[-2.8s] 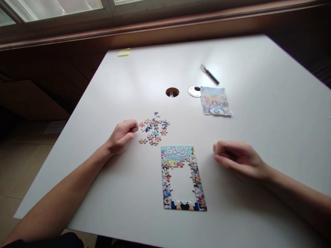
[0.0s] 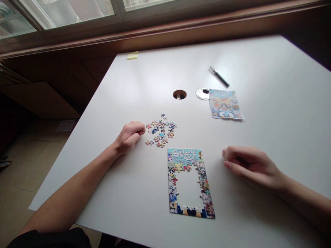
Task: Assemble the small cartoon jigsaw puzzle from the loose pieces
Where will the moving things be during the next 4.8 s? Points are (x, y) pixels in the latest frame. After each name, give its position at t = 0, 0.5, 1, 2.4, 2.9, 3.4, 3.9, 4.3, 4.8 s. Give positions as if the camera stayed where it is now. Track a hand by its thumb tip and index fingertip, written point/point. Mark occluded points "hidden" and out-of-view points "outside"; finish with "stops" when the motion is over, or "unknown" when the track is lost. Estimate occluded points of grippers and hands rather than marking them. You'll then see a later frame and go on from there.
orange and pink jigsaw piece: (160, 144) (160, 144) (160, 144) (160, 144) (159, 145) (161, 154) stops
left hand: (139, 137)/(136, 136) (156, 144)/(165, 140) (172, 131)/(173, 136) (154, 143)/(158, 142) (159, 149)/(157, 148) (160, 157)/(159, 152) (143, 134)/(144, 136) (146, 139)/(149, 139) (141, 134)/(145, 133)

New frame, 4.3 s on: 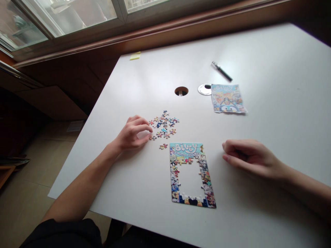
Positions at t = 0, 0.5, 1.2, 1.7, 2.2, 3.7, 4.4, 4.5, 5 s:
pink jigsaw piece: (152, 123) (152, 123) (149, 125) (148, 132) (149, 131) hidden hidden hidden hidden
left hand: (149, 135)/(152, 134) (144, 130)/(148, 129) (147, 127)/(149, 125) (147, 132)/(149, 133) (147, 132)/(149, 134) (154, 138)/(156, 139) (153, 136)/(155, 134) (154, 137)/(156, 137) (155, 140)/(158, 138)

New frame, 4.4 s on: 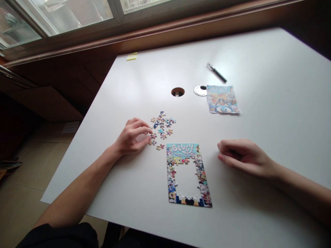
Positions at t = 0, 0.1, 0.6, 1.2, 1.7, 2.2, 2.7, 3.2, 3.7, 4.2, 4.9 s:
left hand: (150, 137)/(152, 135) (151, 138)/(153, 137) (152, 141)/(155, 138) (155, 148)/(160, 142) (154, 146)/(159, 142) (153, 146)/(162, 144) (153, 146)/(163, 144) (151, 144)/(162, 141) (152, 147)/(163, 144) (150, 139)/(154, 139) (153, 145)/(163, 143)

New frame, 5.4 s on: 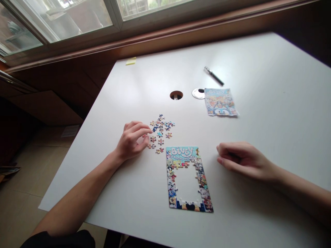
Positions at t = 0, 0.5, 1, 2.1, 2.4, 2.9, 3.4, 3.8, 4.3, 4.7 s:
orange multicolored jigsaw piece: (169, 135) (169, 135) (170, 135) (183, 135) stops
yellow patterned jigsaw piece: (153, 123) (153, 123) (153, 123) (153, 121) (152, 122) (153, 122) (150, 123) (152, 122) (161, 127) (190, 157)
left hand: (147, 137)/(152, 135) (151, 138)/(156, 135) (160, 148)/(173, 139) (152, 121)/(156, 120) (151, 119)/(155, 119) (152, 124)/(155, 121) (151, 125)/(150, 121) (150, 124)/(154, 122) (161, 129)/(162, 128) (189, 157)/(191, 156)

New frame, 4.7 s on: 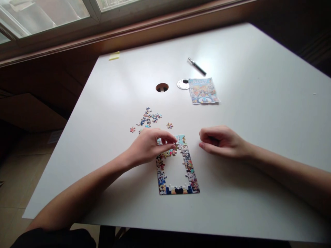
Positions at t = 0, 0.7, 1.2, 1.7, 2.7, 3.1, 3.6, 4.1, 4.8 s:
yellow patterned jigsaw piece: (176, 145) (179, 160) (181, 158) (180, 153) (181, 153) (181, 152) hidden hidden hidden
left hand: (175, 145)/(177, 144) (177, 161)/(174, 157) (179, 160)/(175, 159) (177, 153)/(175, 152) (181, 160)/(182, 156) (163, 161)/(170, 152) (167, 180)/(172, 149) (167, 179)/(171, 150) (166, 175)/(174, 150)
right hand: (201, 146)/(214, 147) (199, 149)/(203, 151) (196, 157)/(189, 157) (195, 157)/(188, 156) (196, 157)/(187, 155) (195, 160)/(182, 154) (192, 163)/(178, 149) stops

